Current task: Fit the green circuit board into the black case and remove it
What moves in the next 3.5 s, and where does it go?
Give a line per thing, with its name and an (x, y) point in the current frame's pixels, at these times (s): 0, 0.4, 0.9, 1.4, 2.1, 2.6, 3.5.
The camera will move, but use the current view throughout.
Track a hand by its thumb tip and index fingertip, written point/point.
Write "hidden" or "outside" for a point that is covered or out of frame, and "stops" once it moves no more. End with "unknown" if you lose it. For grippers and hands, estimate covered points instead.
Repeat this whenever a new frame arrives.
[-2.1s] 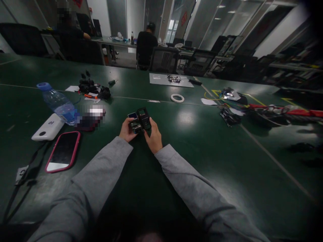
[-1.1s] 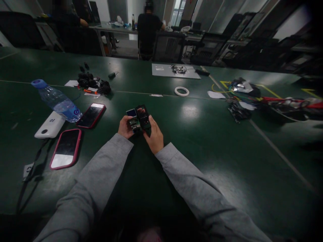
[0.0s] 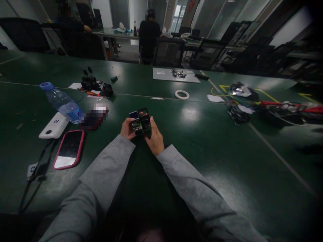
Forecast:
green circuit board with small screen: (136, 123) (136, 123) (135, 123) (133, 122) (137, 116) (140, 119) (134, 121)
black case: (145, 120) (145, 121) (153, 118) (157, 118) (157, 117) (156, 117) (146, 122)
left hand: (134, 118)/(143, 113) (135, 119)/(143, 113) (133, 118)/(142, 112) (132, 113)/(141, 112) (141, 117)/(133, 109) (137, 114)/(139, 114) (128, 111)/(142, 110)
right hand: (146, 133)/(152, 118) (146, 133)/(152, 118) (161, 120)/(155, 121) (163, 120)/(158, 121) (163, 120)/(158, 121) (163, 120)/(158, 121) (157, 122)/(153, 122)

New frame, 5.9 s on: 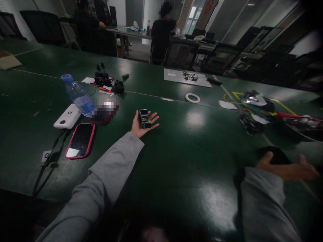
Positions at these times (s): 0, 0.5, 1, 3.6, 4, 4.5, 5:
green circuit board with small screen: (145, 119) (148, 117) (163, 118) (223, 131) (195, 126) (161, 121) (158, 120)
black case: (275, 155) (275, 155) (275, 155) (223, 133) (164, 124) (166, 121) (167, 121)
left hand: (139, 110)/(151, 111) (142, 111)/(154, 112) (150, 112)/(161, 111) (155, 117)/(161, 117) (158, 122)/(160, 118) (160, 123)/(157, 117) (155, 125)/(153, 116)

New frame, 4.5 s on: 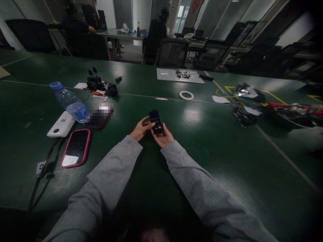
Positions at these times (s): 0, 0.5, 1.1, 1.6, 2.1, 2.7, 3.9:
green circuit board with small screen: (155, 121) (153, 121) (153, 122) (153, 122) hidden hidden (145, 121)
black case: (156, 122) (158, 121) (159, 122) (159, 121) (158, 119) (157, 118) (150, 119)
left hand: (154, 124)/(151, 117) (151, 126)/(148, 117) (151, 127)/(149, 118) (151, 126)/(149, 117) (149, 122)/(147, 115) (149, 120)/(147, 115) (144, 115)/(150, 116)
right hand: (162, 122)/(158, 124) (156, 127)/(156, 121) (157, 127)/(155, 121) (157, 126)/(156, 122) (153, 133)/(155, 120) (153, 131)/(155, 121) (159, 125)/(158, 123)

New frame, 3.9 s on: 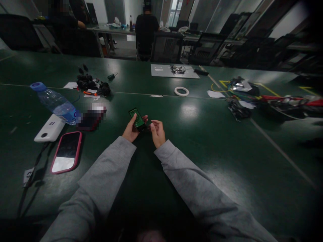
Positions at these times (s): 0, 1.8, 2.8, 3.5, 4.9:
black case: (137, 120) (143, 126) (148, 121) (145, 121) (144, 120)
right hand: (152, 124)/(152, 122) (138, 135)/(145, 123) (147, 128)/(152, 117) (145, 130)/(149, 117) (145, 130)/(149, 116)

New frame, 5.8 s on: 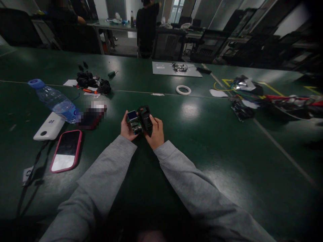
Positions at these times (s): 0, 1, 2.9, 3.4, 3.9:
black case: (145, 120) (152, 119) hidden (269, 148) (269, 148)
right hand: (146, 129)/(151, 115) (161, 120)/(154, 121) unknown

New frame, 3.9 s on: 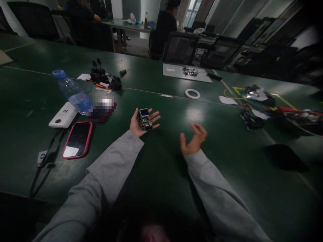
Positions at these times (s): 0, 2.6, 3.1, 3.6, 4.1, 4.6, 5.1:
green circuit board with small screen: (145, 120) hidden hidden hidden (160, 118) (155, 117) (157, 119)
black case: (286, 157) hidden hidden (206, 121) (163, 118) (161, 116) (163, 119)
left hand: (138, 108)/(152, 109) (146, 110)/(156, 110) (145, 109)/(155, 110) (147, 111)/(155, 111) (158, 123)/(156, 115) (153, 124)/(151, 115) (154, 126)/(152, 116)

